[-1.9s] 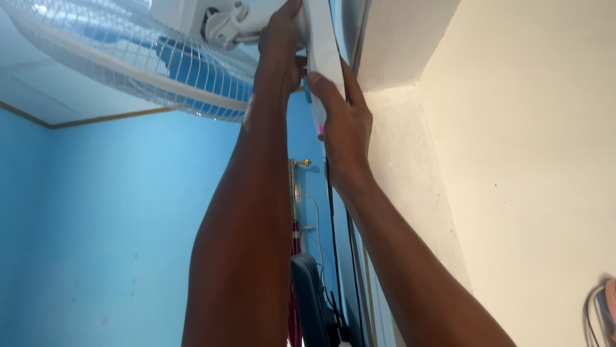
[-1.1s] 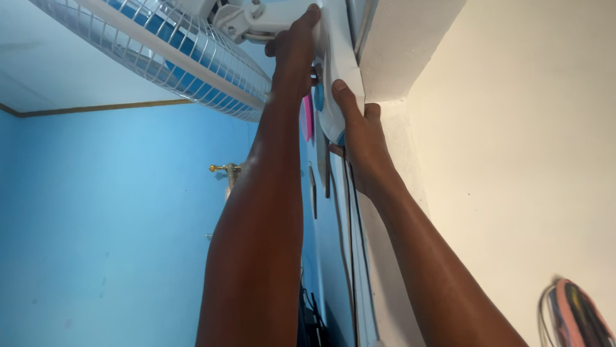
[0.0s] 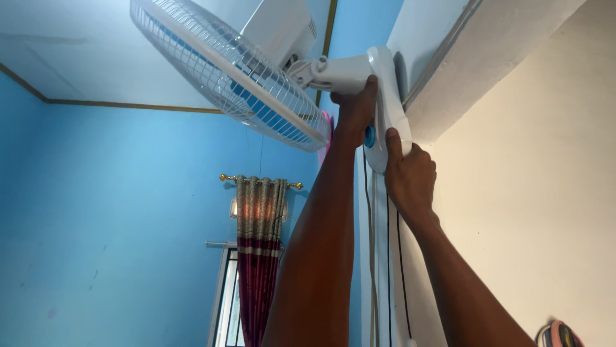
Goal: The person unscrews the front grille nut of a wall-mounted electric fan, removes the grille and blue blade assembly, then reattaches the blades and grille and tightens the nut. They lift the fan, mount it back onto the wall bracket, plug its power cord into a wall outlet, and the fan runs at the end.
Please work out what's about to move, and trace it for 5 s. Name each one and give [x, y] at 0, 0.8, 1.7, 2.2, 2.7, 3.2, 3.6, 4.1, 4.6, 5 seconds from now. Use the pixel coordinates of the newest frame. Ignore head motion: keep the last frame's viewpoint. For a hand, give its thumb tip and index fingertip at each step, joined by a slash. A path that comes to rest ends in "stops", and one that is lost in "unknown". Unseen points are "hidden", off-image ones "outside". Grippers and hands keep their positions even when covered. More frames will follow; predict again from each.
white and blue wall fan: [279, 77] [321, 113] [368, 143] stops
left hand: [380, 58]/[327, 86] [387, 146]/[366, 136] [408, 212]/[399, 192] [408, 216]/[416, 193] [414, 246]/[421, 225] outside outside outside outside outside
right hand: [393, 133]/[393, 164] [395, 123]/[393, 152] [390, 124]/[409, 142] [382, 117]/[404, 129] [399, 161]/[447, 148] outside outside outside outside outside

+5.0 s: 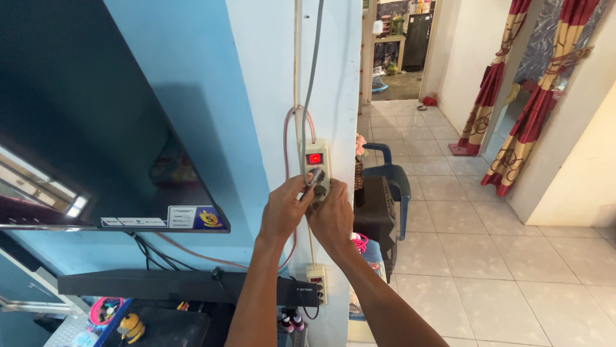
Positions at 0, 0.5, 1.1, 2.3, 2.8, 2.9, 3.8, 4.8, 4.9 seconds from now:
grey power cord plug: [314, 179] [316, 173] [315, 167] [312, 169] [312, 169] [312, 169] [312, 169] hidden hidden
left hand: [313, 188]/[309, 176] [311, 187]/[308, 173] [311, 176]/[307, 164] [314, 187]/[300, 155] [304, 188]/[276, 168] [315, 182]/[282, 164] [501, 193]/[459, 132] unknown
right hand: [308, 200]/[330, 182] [314, 200]/[336, 174] [314, 198]/[338, 169] [311, 193]/[334, 175] [313, 194]/[344, 167] [323, 181]/[346, 161] outside/[582, 109] unknown

